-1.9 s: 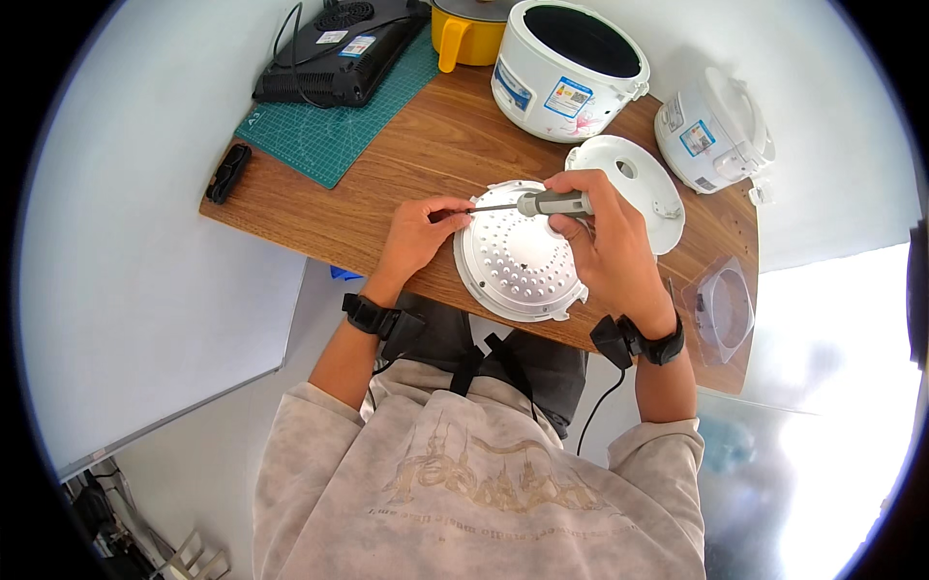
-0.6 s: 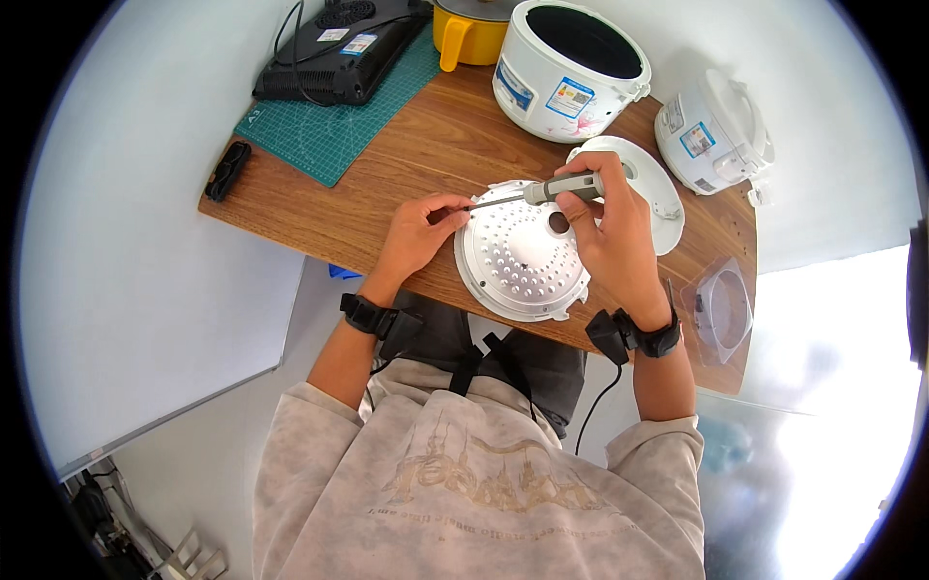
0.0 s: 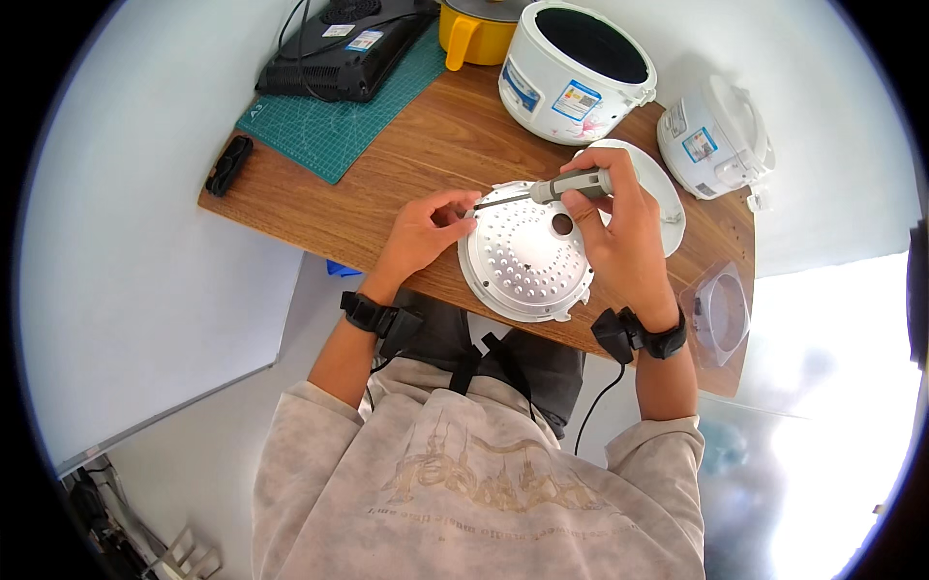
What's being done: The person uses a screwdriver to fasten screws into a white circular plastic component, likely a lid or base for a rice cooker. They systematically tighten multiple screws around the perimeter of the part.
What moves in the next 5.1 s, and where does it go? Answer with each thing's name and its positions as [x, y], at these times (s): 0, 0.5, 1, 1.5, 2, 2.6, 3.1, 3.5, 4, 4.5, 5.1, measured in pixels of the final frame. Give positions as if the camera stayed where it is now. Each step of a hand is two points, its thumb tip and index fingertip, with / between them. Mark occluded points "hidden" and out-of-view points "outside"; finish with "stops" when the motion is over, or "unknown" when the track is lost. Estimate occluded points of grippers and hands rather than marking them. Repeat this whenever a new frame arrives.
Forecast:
gray-handled screwdriver: [546, 191] [535, 193] [535, 193] [535, 194] [520, 191] [506, 174] [501, 171] [511, 175] [513, 184] stops
right hand: [565, 193]/[578, 167] [550, 196]/[558, 169] [552, 196]/[560, 170] [550, 198]/[559, 171] [531, 201]/[537, 167] [516, 172]/[504, 114] [508, 174]/[500, 123] [526, 178]/[518, 127] [529, 184]/[519, 137] [537, 187]/[531, 143] [531, 188]/[528, 147]

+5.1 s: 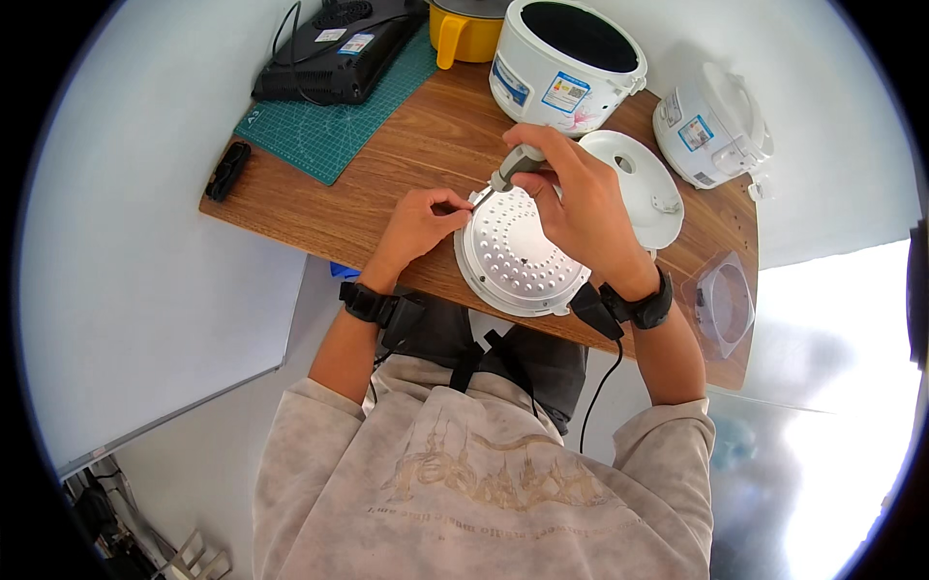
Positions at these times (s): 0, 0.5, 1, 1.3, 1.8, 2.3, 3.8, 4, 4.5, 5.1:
gray-handled screwdriver: [504, 177] [492, 176] [484, 177] [479, 179] [487, 177] [492, 177] [471, 186] [475, 190] [491, 172] [482, 190]
right hand: [520, 181]/[513, 139] [508, 182]/[493, 142] [495, 183]/[473, 139] [489, 189]/[471, 147] [492, 193]/[486, 152] [477, 199]/[499, 165] [470, 199]/[478, 166] [480, 206]/[473, 175] [490, 204]/[484, 171] [492, 199]/[486, 179]

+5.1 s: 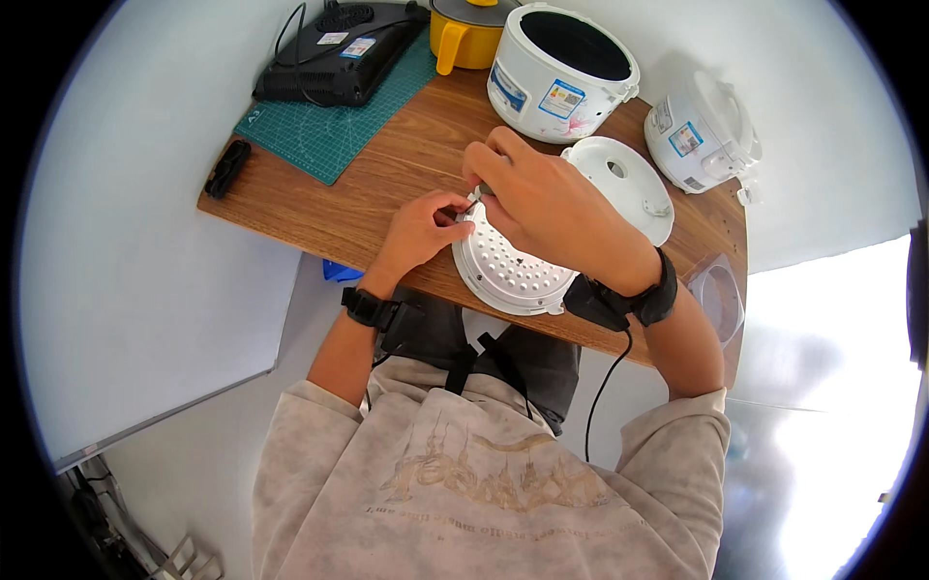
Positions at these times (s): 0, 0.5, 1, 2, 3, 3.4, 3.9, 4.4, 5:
gray-handled screwdriver: [483, 190] [495, 185] [498, 188] [498, 193] [491, 175] stops
right hand: [493, 199]/[487, 179] [507, 191]/[503, 171] [510, 195]/[505, 175] [516, 209]/[501, 183] [506, 182]/[484, 139] [495, 178]/[482, 141] [487, 180]/[490, 145] [489, 178]/[491, 142] [497, 179]/[509, 150]

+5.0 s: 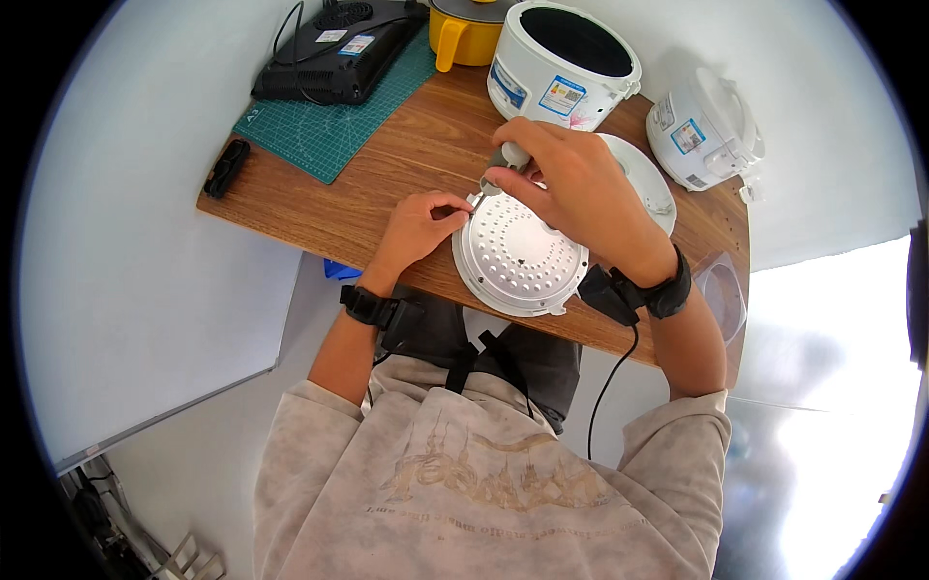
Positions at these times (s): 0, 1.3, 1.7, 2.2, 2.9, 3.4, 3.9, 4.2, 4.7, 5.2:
gray-handled screwdriver: [493, 175] [618, 254] [619, 264] [620, 271] [633, 287] [636, 299] [630, 299] stops
left hand: [464, 217]/[466, 209] [460, 218]/[457, 212] [458, 218]/[458, 212] [457, 215]/[453, 209] [471, 224]/[474, 212] [505, 276]/[503, 273] [513, 268]/[509, 264] [514, 263]/[514, 259] [515, 270]/[514, 256] [520, 277]/[516, 261]
right hand: [496, 178]/[508, 148] [654, 264]/[667, 252] [656, 276]/[670, 264] [655, 282]/[669, 269] [664, 303]/[679, 292] [667, 314]/[682, 304] [661, 316]/[676, 304] [661, 318]/[675, 306] [676, 327]/[684, 309] [680, 325]/[687, 307]

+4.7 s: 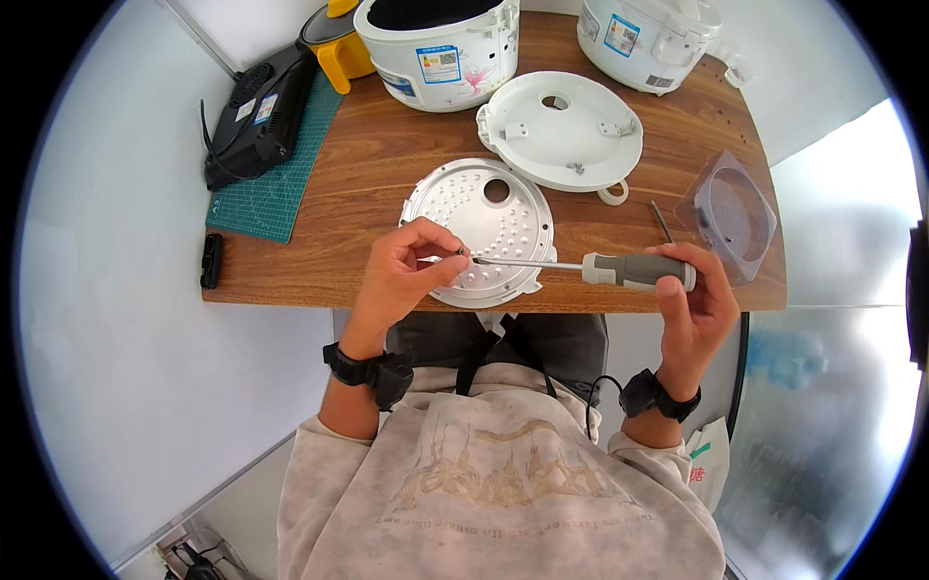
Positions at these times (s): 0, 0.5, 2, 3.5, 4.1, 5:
gray-handled screwdriver: [591, 268] [588, 264] [567, 247] [556, 238] [546, 227] [448, 87]
small black screw: [463, 252] [465, 256] [448, 252] [434, 243] [436, 231] [407, 133]
left hand: [461, 265]/[453, 251] [464, 271]/[453, 257] [450, 263]/[435, 250] [440, 253]/[428, 236] [440, 253]/[433, 224] [446, 177]/[454, 176]
right hand: [656, 277]/[668, 248] [659, 274]/[670, 244] [625, 257]/[654, 196] [608, 260]/[648, 208] [592, 249]/[639, 189] [452, 87]/[457, 31]

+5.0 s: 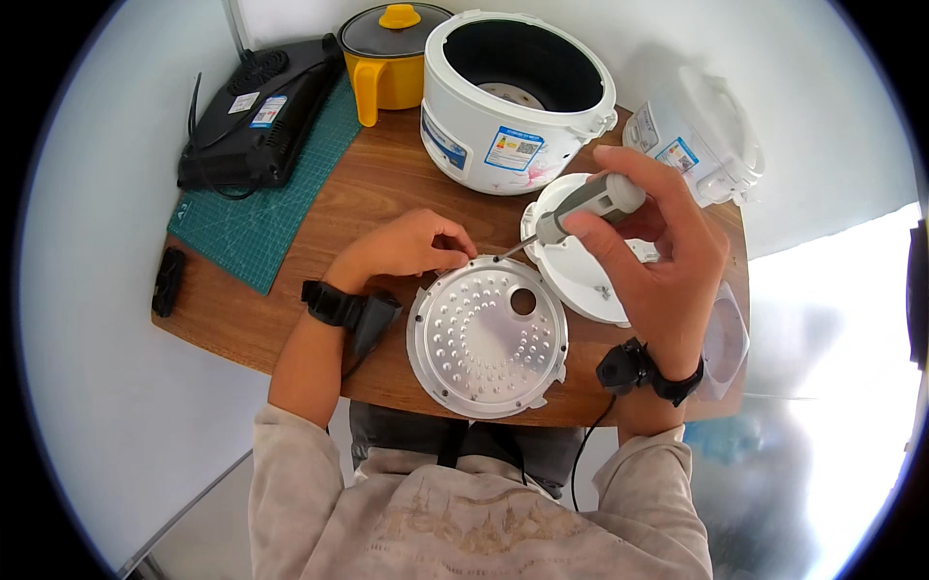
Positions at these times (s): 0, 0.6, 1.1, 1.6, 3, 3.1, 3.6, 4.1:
gray-handled screwdriver: [562, 220] [528, 215] [523, 210] [518, 217] [508, 219] [505, 221] [493, 230] [523, 214]
small black screw: [498, 258] [474, 265] [476, 261] [474, 263] [472, 263] [471, 263] hidden hidden
right hand: [565, 219]/[598, 157] [521, 216]/[545, 163] [522, 207]/[542, 156] [515, 214]/[528, 162] [498, 232]/[509, 176] [495, 239]/[505, 183] [497, 247]/[500, 198] [526, 230]/[542, 179]

